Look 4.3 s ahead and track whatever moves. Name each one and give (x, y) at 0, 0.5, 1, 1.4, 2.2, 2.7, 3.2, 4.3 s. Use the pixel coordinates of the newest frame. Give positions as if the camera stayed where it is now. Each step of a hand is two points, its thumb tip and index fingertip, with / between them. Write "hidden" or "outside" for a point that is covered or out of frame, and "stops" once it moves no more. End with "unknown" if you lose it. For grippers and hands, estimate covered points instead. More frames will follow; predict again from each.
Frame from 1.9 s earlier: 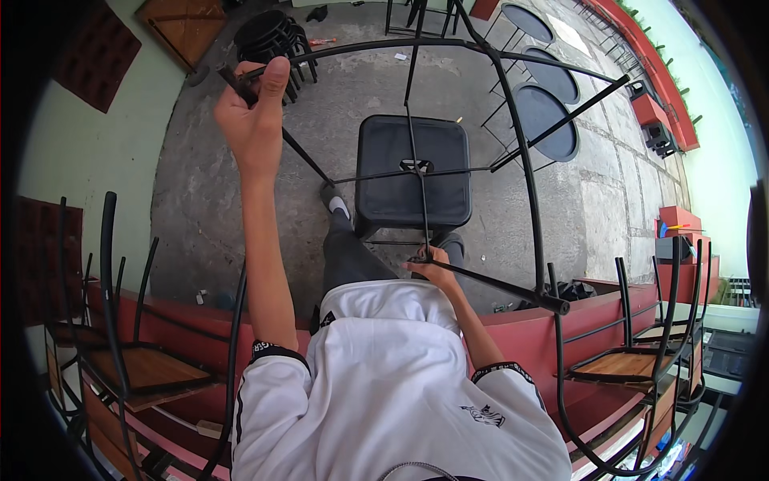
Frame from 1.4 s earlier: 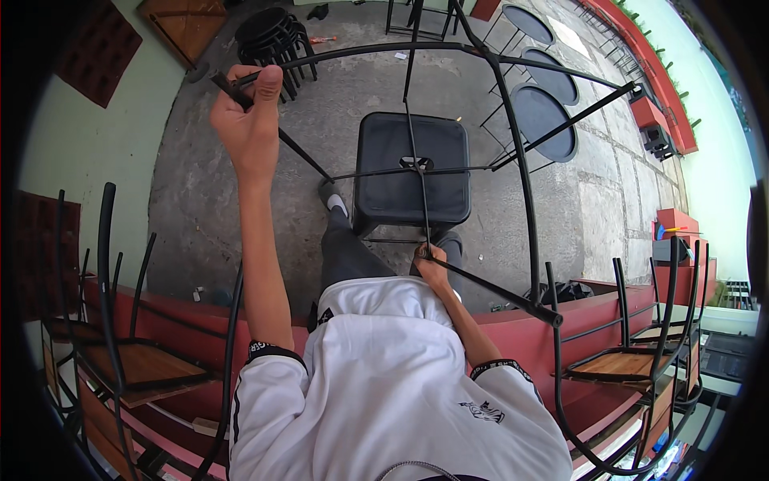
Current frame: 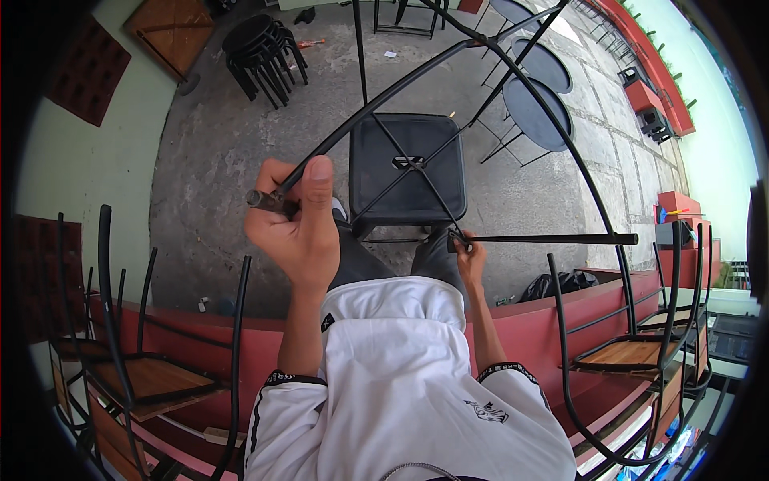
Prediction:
black metal table frame: (439, 114) (456, 109) (456, 101) (458, 108) (461, 125) (457, 130) (459, 132) (462, 122)
dark gray cleaning cloth: (458, 242) (452, 254) (468, 246) (490, 203) (591, 159) (493, 117) (491, 108) (557, 110)
left hand: (317, 159)/(308, 198) (336, 173)/(335, 202) (405, 219)/(400, 247) (422, 243)/(412, 268) (446, 268)/(433, 279) (454, 273)/(437, 286) (450, 267)/(433, 283) (477, 270)/(460, 281)
right hand: (457, 241)/(463, 232) (456, 250)/(455, 243) (480, 262)/(470, 230) (492, 214)/(498, 189) (577, 177)/(601, 143) (529, 143)/(502, 110) (527, 126)/(500, 89) (557, 120)/(561, 93)

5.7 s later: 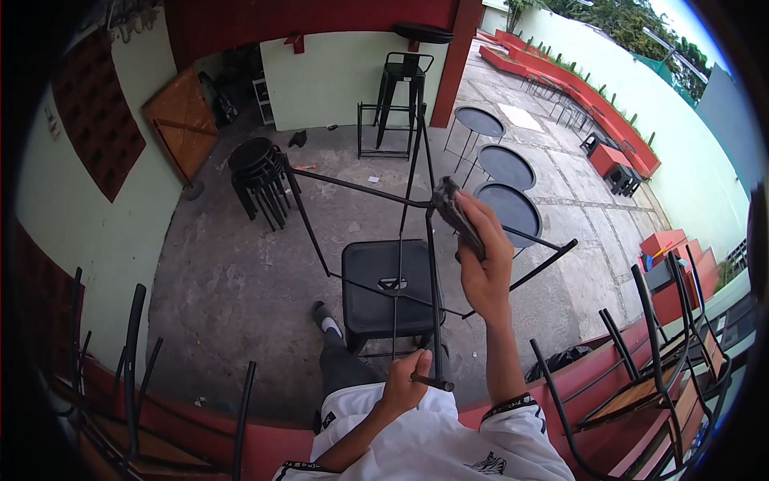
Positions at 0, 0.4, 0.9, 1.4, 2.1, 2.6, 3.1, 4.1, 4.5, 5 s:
dark gray cleaning cloth: (457, 214) (411, 304) (435, 380) (495, 341) (442, 397) (429, 258) (441, 236) (452, 360) (415, 397) (435, 395)
left hand: (430, 354)/(421, 370) (423, 361)/(417, 374) (421, 356)/(415, 369) (410, 341)/(404, 358) (421, 343)/(416, 358) (415, 369)/(408, 337) (471, 166)/(463, 139) (463, 176)/(445, 172) (460, 172)/(438, 165) (455, 177)/(436, 175)
right hand: (468, 238)/(459, 203) (436, 335)/(413, 326) (437, 408)/(439, 385) (485, 387)/(497, 324) (393, 404)/(430, 390) (438, 263)/(429, 248) (452, 236)/(431, 206) (484, 390)/(438, 354) (441, 412)/(413, 377) (419, 400)/(435, 388)

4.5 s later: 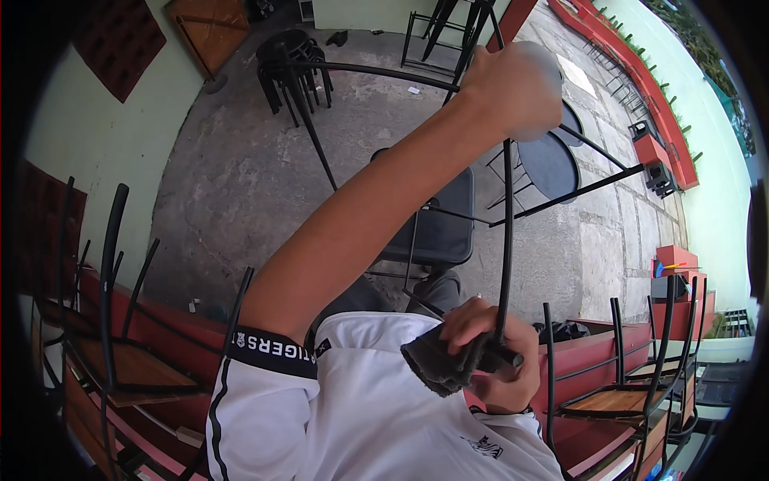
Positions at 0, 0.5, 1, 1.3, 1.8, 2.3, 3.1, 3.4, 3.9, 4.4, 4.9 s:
black metal table frame: (475, 162) (480, 166) (482, 170) (477, 171) (486, 168) (482, 167) (478, 169) (485, 166) (464, 155) (464, 157) (454, 149)
dark gray cleaning cloth: (447, 358) (462, 353) (410, 302) (412, 301) (422, 300) (414, 296) (413, 299) (403, 294) (417, 298) (423, 310) (455, 285)
left hand: (547, 96)/(518, 81) (541, 99)/(513, 91) (551, 92)/(522, 90) (552, 88)/(523, 85) (547, 99)/(528, 85) (547, 105)/(530, 89) (545, 104)/(525, 93) (545, 102)/(517, 101) (549, 70)/(545, 54) (290, 70)/(319, 74) (302, 200)/(309, 219)
right hand: (470, 380)/(453, 335) (440, 353)/(465, 345) (405, 308)/(409, 301) (403, 310)/(409, 288) (441, 312)/(433, 285) (422, 308)/(418, 282) (413, 293)/(417, 288) (410, 295)/(412, 290) (417, 291)/(421, 286) (417, 306)/(425, 301) (457, 278)/(457, 275)

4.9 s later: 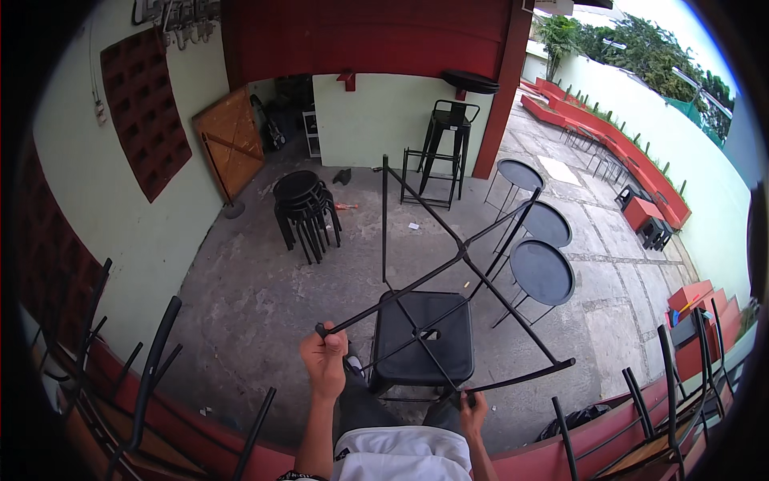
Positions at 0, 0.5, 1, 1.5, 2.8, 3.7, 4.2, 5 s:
black metal table frame: (447, 289) (465, 299) stops
dark gray cleaning cloth: (464, 400) (501, 358) (464, 388) (481, 269) (455, 419) (451, 420) (477, 443) (463, 418)
left hand: (333, 337)/(336, 350) (463, 416)/(442, 422) (450, 406)/(436, 415) (445, 402)/(436, 411) (451, 408)/(451, 404) (461, 420)/(456, 417) (461, 399)/(449, 408) (467, 417)/(459, 409)
right hand: (464, 394)/(464, 392) (503, 350)/(504, 348) (467, 389)/(463, 377) (508, 304)/(489, 261) (463, 452)/(452, 419) (440, 430)/(436, 439) (460, 462)/(470, 454) (493, 428)/(450, 404)

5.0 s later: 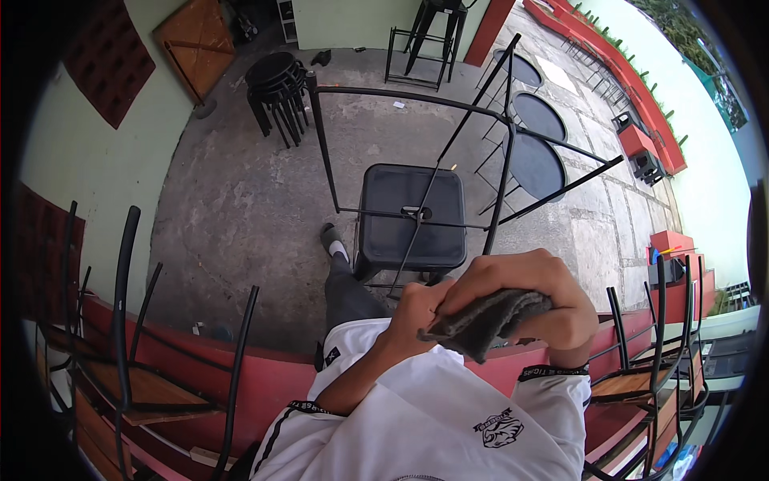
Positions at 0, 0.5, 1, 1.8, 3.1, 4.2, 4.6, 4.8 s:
black metal table frame: (471, 168) (472, 171) (476, 174) (468, 173) (467, 197) (452, 172) (461, 162) (456, 164)
dark gray cleaning cloth: (483, 320) (505, 139) (509, 181) (444, 282) (439, 302) (394, 295) (396, 293) (395, 299)
left hand: (472, 314)/(463, 302) (456, 284)/(436, 307) (436, 269)/(422, 297) (396, 291)/(396, 249) (543, 159)/(544, 118) (528, 148)/(525, 103) (326, 104)/(311, 97) (306, 110)/(318, 131)
right hand: (517, 335)/(467, 300) (520, 156)/(515, 149) (522, 155)/(494, 162) (458, 278)/(444, 269) (423, 340)/(418, 295) (386, 304)/(391, 301) (386, 303)/(391, 300) (389, 308)/(387, 293)

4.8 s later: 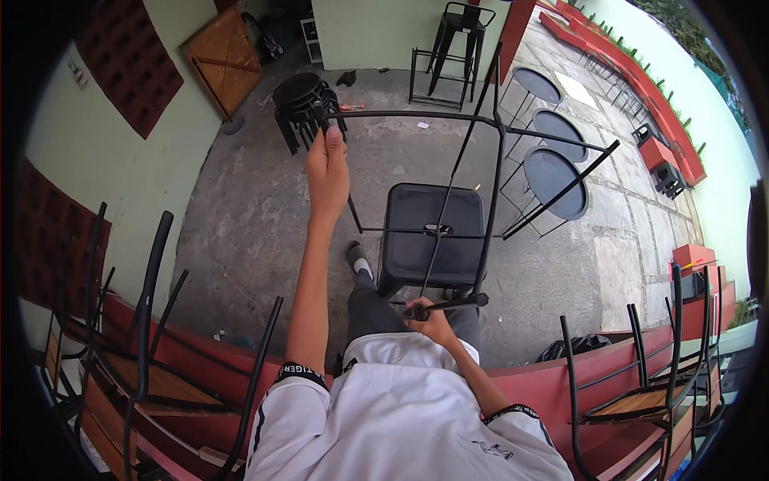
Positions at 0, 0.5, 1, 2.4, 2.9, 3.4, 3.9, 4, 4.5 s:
black metal table frame: (475, 180) (475, 190) (484, 194) (481, 174) (480, 181) (475, 187) (475, 191) (474, 191) (468, 190)
dark gray cleaning cloth: (417, 313) (456, 312) (432, 313) (489, 320) (519, 281) (513, 256) (484, 170) (482, 168) (512, 182)
left hand: (333, 129)/(344, 148) (339, 120)/(352, 134) (341, 123)/(349, 144) (442, 309)/(424, 316) (472, 342)/(454, 345) (470, 350)/(454, 348) (501, 345)/(489, 344) (504, 343)/(492, 342) (509, 340)/(501, 331)
right hand: (410, 321)/(409, 307) (465, 317)/(461, 313) (414, 325)/(416, 318) (491, 329)/(485, 319) (523, 286)/(521, 275) (521, 266)/(518, 251) (518, 201)/(489, 168) (515, 200)/(489, 168) (528, 198)/(518, 166)

